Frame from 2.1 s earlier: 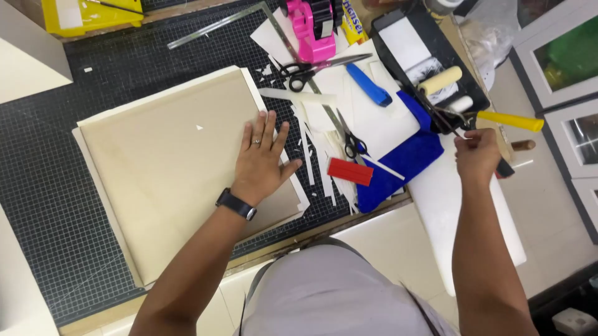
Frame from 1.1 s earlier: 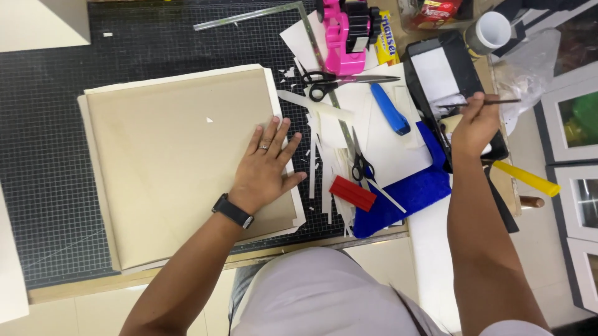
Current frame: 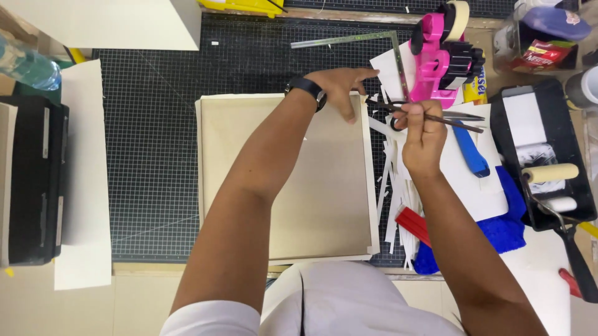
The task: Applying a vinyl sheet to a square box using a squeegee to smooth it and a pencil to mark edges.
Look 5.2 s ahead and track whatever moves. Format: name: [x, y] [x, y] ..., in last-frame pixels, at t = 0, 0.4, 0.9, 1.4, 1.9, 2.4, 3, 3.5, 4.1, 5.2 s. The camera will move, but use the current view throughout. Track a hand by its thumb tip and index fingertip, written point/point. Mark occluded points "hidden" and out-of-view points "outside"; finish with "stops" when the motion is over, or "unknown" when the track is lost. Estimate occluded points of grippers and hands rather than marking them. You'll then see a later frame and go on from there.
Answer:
square cardboard box lid with white edges: [286, 177] [282, 174] [281, 175] [279, 174] [267, 180] stops
thin dark paintbrush: [422, 116] [416, 133] [425, 194] [444, 246] [554, 161] [577, 186] [439, 195] [417, 230] [400, 226] [434, 269]
left hand: [349, 122]/[375, 71] [350, 117]/[374, 77] [350, 118]/[376, 79] [347, 118]/[374, 79] [326, 116]/[343, 70] [325, 112]/[352, 64] [319, 146]/[372, 116] [325, 169]/[374, 150] [327, 189]/[375, 150] [326, 177]/[376, 163]
right hand: [418, 105]/[405, 110] [406, 124]/[400, 127] [413, 185]/[406, 190] [435, 234]/[418, 244] [563, 153]/[557, 156] [579, 176]/[566, 176] [432, 185]/[422, 180] [407, 218]/[398, 222] [391, 217]/[387, 215] [421, 255]/[411, 261]

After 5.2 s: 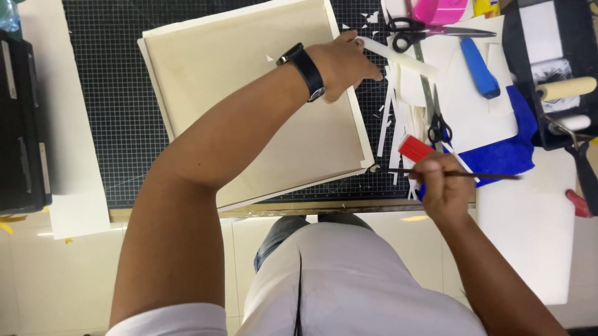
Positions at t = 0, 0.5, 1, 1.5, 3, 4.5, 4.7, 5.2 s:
thin dark paintbrush: [446, 174] [457, 138] [445, 103] [414, 110] [418, 64] [391, 9] outside outside
left hand: [325, 97]/[379, 78] [326, 96]/[379, 77] [326, 104]/[375, 66] [321, 93]/[372, 52] [314, 62]/[364, 15] [309, 14]/outside stops
right hand: [431, 161]/[420, 171] [449, 127]/[442, 140] [432, 92]/[424, 104] [398, 100]/[389, 111] [398, 58]/[395, 80] [369, 1]/[369, 16] outside outside

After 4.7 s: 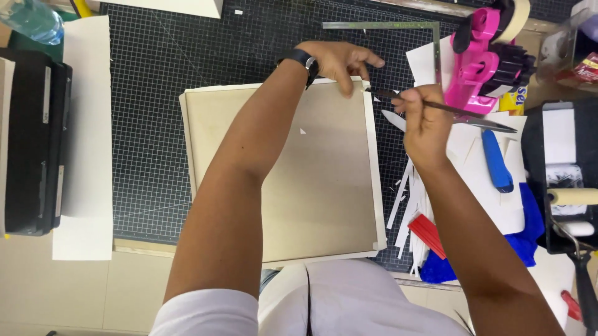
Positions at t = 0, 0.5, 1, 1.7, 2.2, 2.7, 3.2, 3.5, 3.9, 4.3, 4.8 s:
square cardboard box lid with white edges: [283, 172] [283, 172] [281, 171] [283, 171] [280, 171] [281, 170] [281, 166] [280, 165] [278, 160] [281, 175] [281, 175]
thin dark paintbrush: [425, 103] [433, 62] [421, 84] [432, 39] [435, 46] [420, 94] [440, 122] [443, 147] [450, 192] outside [578, 261]
left hand: [351, 97]/[382, 65] [349, 97]/[379, 63] [348, 97]/[377, 60] [348, 96]/[373, 52] [348, 96]/[373, 53] [348, 97]/[375, 55] [348, 99]/[380, 57] [350, 98]/[385, 59] [347, 91]/[393, 65] [367, 153]/[421, 152] [448, 309]/[477, 294]
right hand: [414, 93]/[408, 96] [418, 53]/[415, 68] [412, 73]/[406, 83] [424, 22]/[419, 43] [426, 32]/[422, 51] [405, 82]/[399, 97] [430, 110]/[421, 116] [431, 137]/[422, 150] [441, 180]/[427, 194] outside [574, 276]/[571, 272]

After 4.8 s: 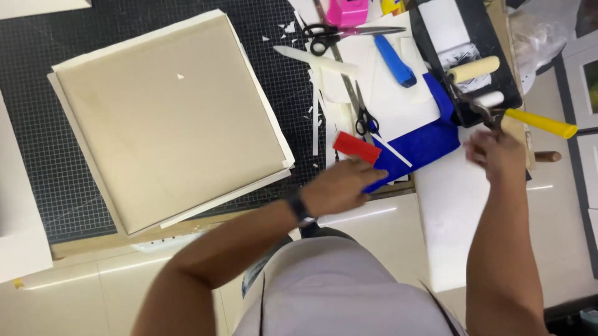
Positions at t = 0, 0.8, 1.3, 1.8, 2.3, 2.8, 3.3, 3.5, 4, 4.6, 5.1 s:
square cardboard box lid with white edges: [171, 123] [171, 123] [171, 123] [171, 123] [171, 123] [176, 120] [199, 113] [189, 113] [224, 117] [214, 112] [215, 114]
red plastic squeegee: [357, 147] [347, 144] [289, 128] [225, 15] [298, 172] [299, 153] [323, 55] [335, 34] [315, 53] [301, 75] [297, 67]
left hand: [368, 198]/[388, 173] [346, 183]/[349, 176] [234, 81]/[222, 51] [220, 73]/[207, 47] [221, 72]/[212, 49] [127, 155]/[55, 137] [231, 255]/[199, 198] [217, 162]/[204, 110] [287, 110]/[300, 55] [269, 98]/[268, 32] [264, 86]/[257, 42]
right hand: [478, 133]/[477, 132] [349, 153]/[353, 135] [287, 138]/[285, 125] [229, 22]/[222, 9] [299, 177]/[286, 166] [299, 150]/[300, 144] [319, 53]/[313, 49] [330, 27]/[325, 20] [324, 62]/[316, 50] [297, 85]/[293, 66] [307, 75]/[297, 62]

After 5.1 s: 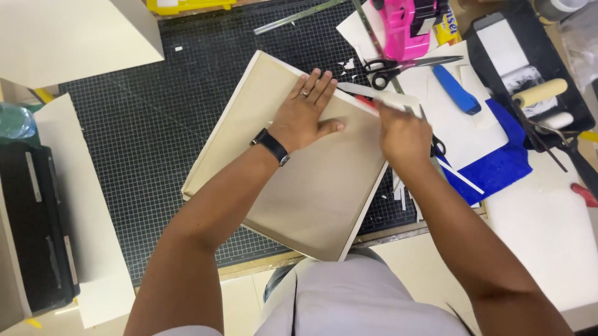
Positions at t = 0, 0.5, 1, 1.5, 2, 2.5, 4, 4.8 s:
square cardboard box lid with white edges: [294, 155] [294, 155] [291, 155] [283, 159] [279, 162] [279, 162] [270, 163] [244, 162]
red plastic squeegee: [372, 105] [350, 95] [328, 97] [310, 73] [284, 84] [269, 57] [345, 58] [318, 105]
left hand: [345, 128]/[334, 84] [327, 110]/[329, 85] [308, 100]/[304, 70] [298, 148]/[286, 115] [295, 167]/[281, 131] [292, 168]/[279, 132] [230, 196]/[176, 176] [294, 113]/[275, 88]
right hand: [391, 116]/[378, 103] [364, 105]/[355, 88] [339, 113]/[328, 95] [333, 85]/[317, 67] [300, 100]/[288, 83] [291, 68]/[277, 50] [351, 65]/[352, 55] [326, 109]/[311, 90]

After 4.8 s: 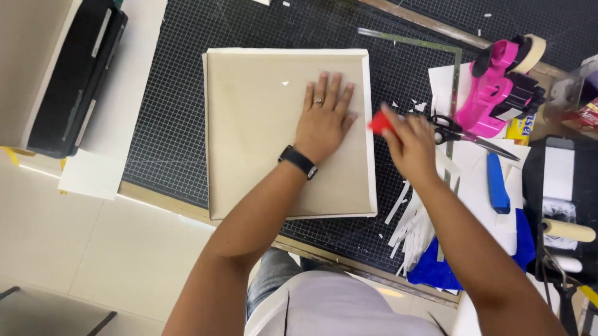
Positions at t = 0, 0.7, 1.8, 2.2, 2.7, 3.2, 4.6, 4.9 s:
red plastic squeegee: [382, 122] [372, 187] [379, 202] [380, 206] [379, 136] [374, 52] [381, 115] [310, 71]
left hand: [356, 117]/[353, 86] [353, 114]/[349, 85] [353, 114]/[350, 86] [353, 113]/[349, 84] [354, 114]/[349, 84] [353, 112]/[348, 83] [338, 209]/[339, 213] [280, 261]/[236, 239]
right hand: [386, 130]/[384, 106] [380, 194]/[371, 174] [389, 204]/[380, 193] [391, 209]/[381, 195] [388, 140]/[380, 125] [375, 54]/[371, 40] [374, 121]/[385, 115] [299, 72]/[310, 69]

